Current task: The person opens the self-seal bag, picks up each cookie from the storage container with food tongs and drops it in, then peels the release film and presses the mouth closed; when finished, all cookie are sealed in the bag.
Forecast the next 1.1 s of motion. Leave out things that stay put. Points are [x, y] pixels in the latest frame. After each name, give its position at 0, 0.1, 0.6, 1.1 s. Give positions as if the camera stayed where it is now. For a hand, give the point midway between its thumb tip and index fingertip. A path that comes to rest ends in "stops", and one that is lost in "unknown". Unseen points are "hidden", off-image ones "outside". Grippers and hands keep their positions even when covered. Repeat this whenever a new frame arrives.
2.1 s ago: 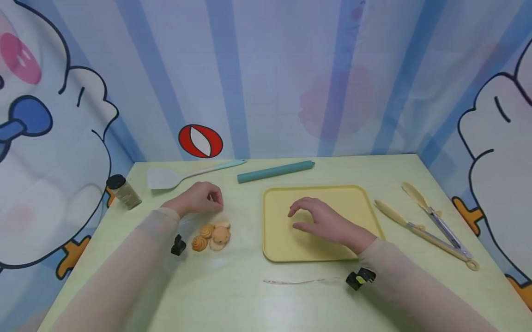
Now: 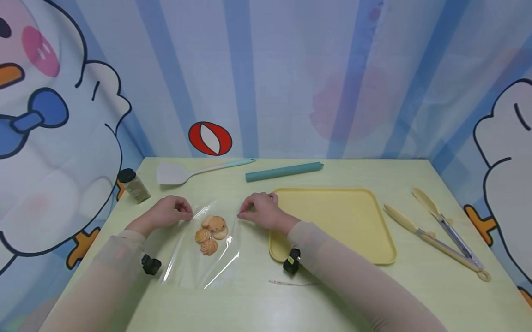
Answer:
clear self-seal bag with cookies: [208, 240] [208, 240] [209, 237] [214, 221]
left hand: [197, 211] [197, 211] [196, 208] [192, 193]
right hand: [241, 211] [241, 211] [244, 209] [248, 197]

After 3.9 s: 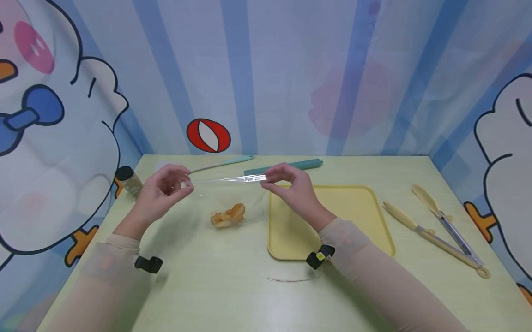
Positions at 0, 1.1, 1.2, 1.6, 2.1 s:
clear self-seal bag with cookies: [228, 204] [229, 205] [227, 206] [222, 229] [224, 222]
left hand: [197, 180] [204, 193] [201, 195] [198, 207] [207, 191]
right hand: [264, 179] [260, 186] [260, 188] [254, 198] [256, 186]

